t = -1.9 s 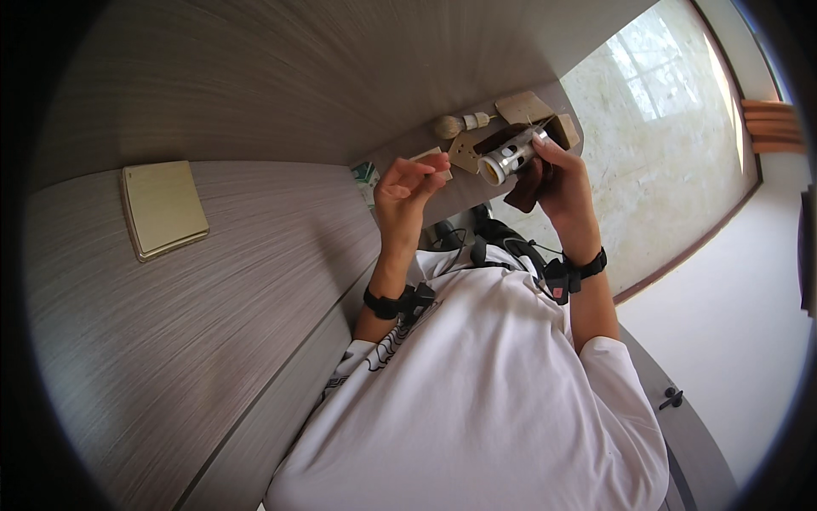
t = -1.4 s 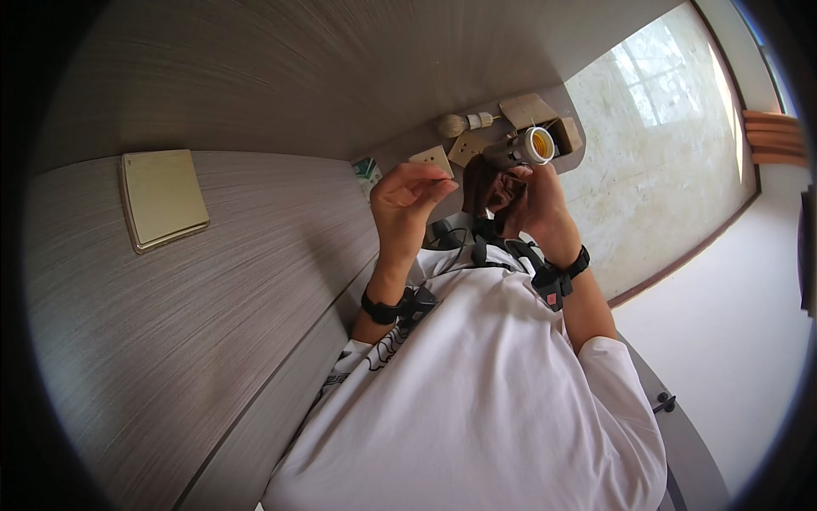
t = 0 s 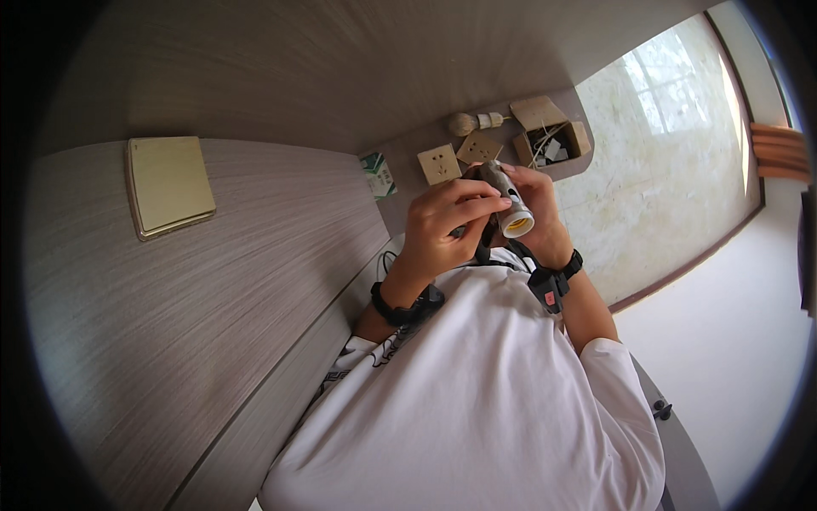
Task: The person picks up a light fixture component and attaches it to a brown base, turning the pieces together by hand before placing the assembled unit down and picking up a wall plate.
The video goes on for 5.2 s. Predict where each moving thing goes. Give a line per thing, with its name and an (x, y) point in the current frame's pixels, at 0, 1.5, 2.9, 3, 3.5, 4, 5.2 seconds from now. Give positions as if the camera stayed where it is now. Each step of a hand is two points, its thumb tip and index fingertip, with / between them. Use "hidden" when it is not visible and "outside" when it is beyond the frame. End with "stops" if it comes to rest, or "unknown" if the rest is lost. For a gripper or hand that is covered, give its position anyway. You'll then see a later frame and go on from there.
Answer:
silver cylindrical lamp holder: (506, 201) (508, 181) (498, 159) (507, 157) (473, 204) (484, 155) (470, 171)
dark brown cloth: (483, 179) (484, 178) (505, 182) (511, 184) (490, 206) (499, 184) (493, 193)
left hand: (489, 205)/(503, 199) (438, 164)/(477, 175) (421, 155)/(491, 158) (416, 154)/(484, 152) (383, 137)/(437, 119) (431, 161)/(449, 140) (440, 167)/(454, 152)
right hand: (509, 164)/(478, 168) (517, 152)/(489, 152) (525, 139)/(513, 147) (536, 136)/(524, 143) (483, 166)/(478, 176) (512, 134)/(507, 150) (498, 144)/(494, 161)

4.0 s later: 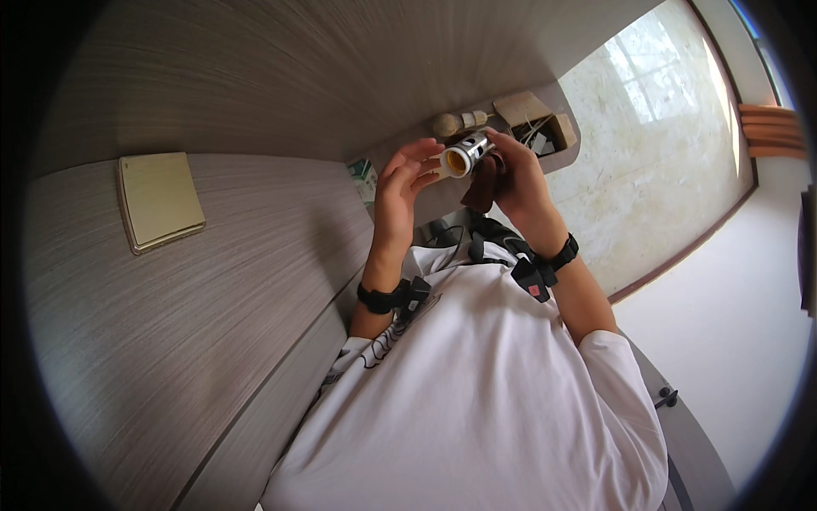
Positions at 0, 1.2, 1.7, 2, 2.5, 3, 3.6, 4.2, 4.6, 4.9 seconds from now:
silver cylindrical lamp holder: (467, 153) (455, 170) (447, 153) (425, 151) (419, 159) (436, 161) (436, 162) (427, 156) (427, 160) (441, 165)
dark brown cloth: (484, 181) (478, 190) (468, 180) (480, 162) (437, 142) (472, 149) (479, 157) (472, 173) (470, 170) (475, 167)
left hand: (415, 162)/(432, 141) (424, 168)/(438, 153) (448, 165)/(431, 141) (413, 156)/(399, 132) (429, 172)/(410, 138) (429, 169)/(411, 139) (440, 173)/(423, 139) (433, 167)/(414, 137) (439, 170)/(419, 140) (446, 175)/(427, 142)
right hand: (494, 130)/(490, 146) (481, 142)/(478, 159) (476, 140)/(469, 137) (495, 137)/(483, 128) (471, 172)/(446, 145) (499, 170)/(479, 139) (471, 158)/(458, 141) (462, 153)/(457, 140) (451, 154)/(453, 138) (453, 152)/(460, 144)

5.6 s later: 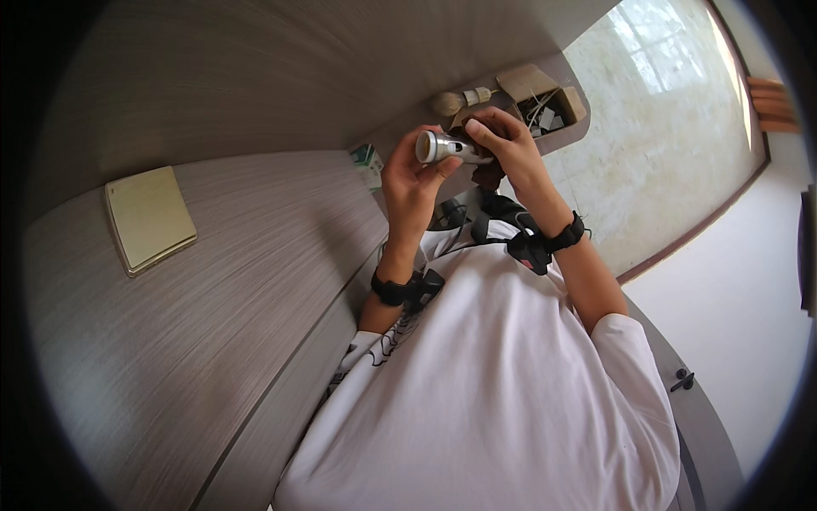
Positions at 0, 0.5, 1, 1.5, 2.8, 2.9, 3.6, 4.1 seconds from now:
silver cylindrical lamp holder: (449, 148) (420, 148) (418, 143) (429, 142) (432, 143) (432, 144) (418, 141) (421, 142)
dark brown cloth: (486, 164) (459, 172) (461, 156) (469, 162) (474, 146) (474, 145) (462, 155) (462, 154)
left hand: (457, 159)/(437, 129) (416, 138)/(404, 128) (419, 140)/(413, 127) (422, 139)/(417, 130) (435, 137)/(418, 135) (436, 139)/(419, 136) (424, 135)/(412, 130) (416, 131)/(413, 137)
right hand: (467, 124)/(465, 126) (448, 152)/(440, 126) (451, 141)/(435, 122) (452, 129)/(445, 120) (446, 146)/(457, 130) (448, 145)/(457, 131) (445, 157)/(449, 122) (436, 159)/(444, 135)

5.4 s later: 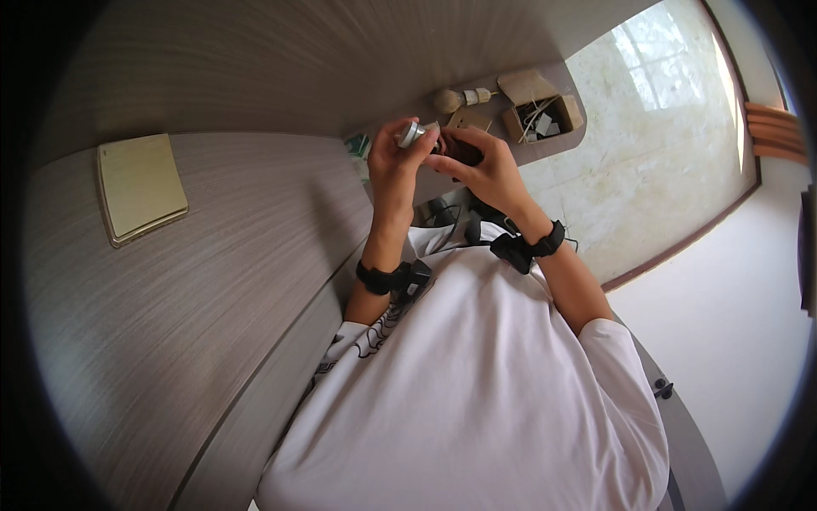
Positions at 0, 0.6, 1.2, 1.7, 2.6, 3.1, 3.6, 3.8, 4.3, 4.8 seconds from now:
silver cylindrical lamp holder: (416, 135) (414, 141) (428, 141) (436, 137) (424, 133) (378, 156) (382, 159) (383, 160) (393, 160) (393, 156)
dark brown cloth: (460, 149) (451, 148) (464, 162) (471, 156) (467, 154) (491, 138) (496, 144) (499, 151) (507, 161) (511, 163)
left hand: (432, 132)/(416, 118) (410, 128)/(405, 127) (415, 129)/(412, 127) (409, 129)/(417, 123) (401, 131)/(396, 121) (389, 152)/(368, 141) (391, 160)/(381, 145) (392, 162)/(382, 147) (403, 163)/(392, 148) (408, 153)/(385, 139)
right hand: (434, 162)/(439, 141) (436, 159)/(433, 130) (458, 140)/(443, 127) (474, 115)/(455, 110) (465, 114)/(455, 108) (504, 107)/(487, 103) (509, 117)/(494, 113) (510, 125)/(496, 121) (520, 133)/(506, 128) (528, 138)/(513, 132)

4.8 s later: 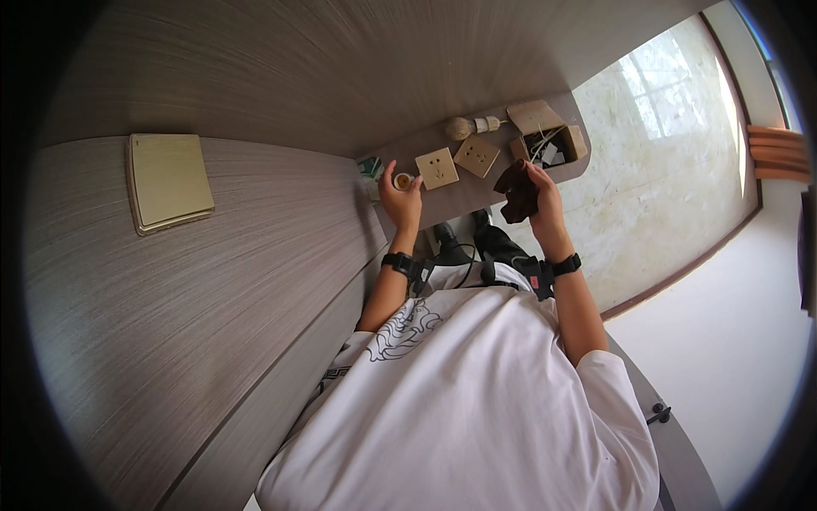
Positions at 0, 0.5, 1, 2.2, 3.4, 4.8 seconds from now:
dark brown cloth: (517, 190) (522, 192) (522, 192) (478, 206) (483, 239) (523, 217)
gold wall socket plate: (437, 169) (437, 169) (437, 169) (445, 178) (467, 199) (478, 209)
left hand: (419, 177)/(397, 162) (446, 172)/(437, 158) (441, 195)/(435, 200) (429, 187)/(439, 192) (443, 194)/(450, 192) (461, 206)/(471, 197)
right hand: (534, 166)/(520, 161) (539, 168)/(525, 162) (537, 168)/(525, 161) (465, 187)/(468, 184) (472, 218)/(471, 224) (531, 192)/(523, 193)

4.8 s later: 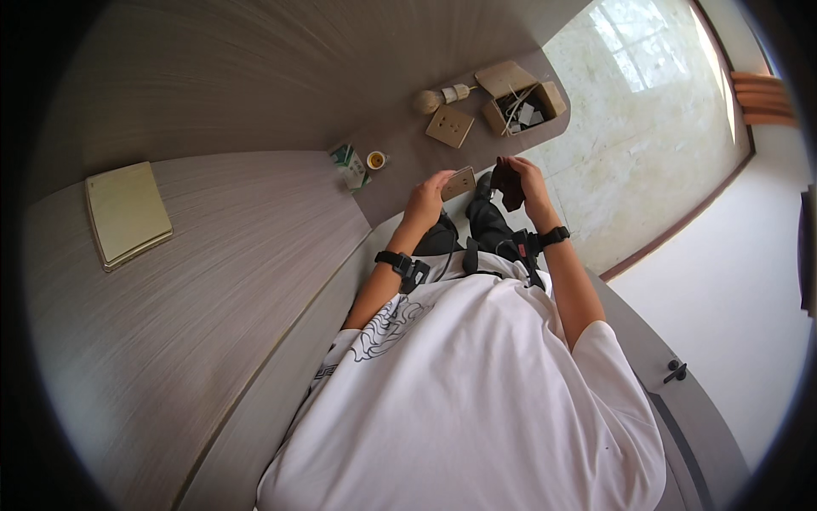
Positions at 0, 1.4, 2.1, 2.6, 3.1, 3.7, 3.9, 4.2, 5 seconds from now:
dark brown cloth: (507, 184) (446, 162) (453, 150) (454, 151) (476, 141) (477, 154) (477, 150) stops
gold wall socket plate: (457, 183) (457, 155) (452, 162) (447, 155) (456, 161) (458, 156) (459, 158) (460, 159) (465, 166)
left hand: (440, 181)/(450, 171) (429, 157)/(439, 155) (432, 159)/(445, 157) (426, 158)/(439, 156) (441, 161)/(440, 155) (467, 173)/(456, 149) (456, 165)/(462, 152) (443, 160)/(465, 155) (449, 166)/(468, 164)
right hand: (512, 157)/(503, 159) (457, 183)/(444, 168) (458, 178)/(449, 159) (467, 175)/(454, 158) (473, 142)/(475, 132) (468, 138)/(467, 134) (469, 144)/(469, 136) (475, 150)/(470, 143) (476, 147)/(473, 131)

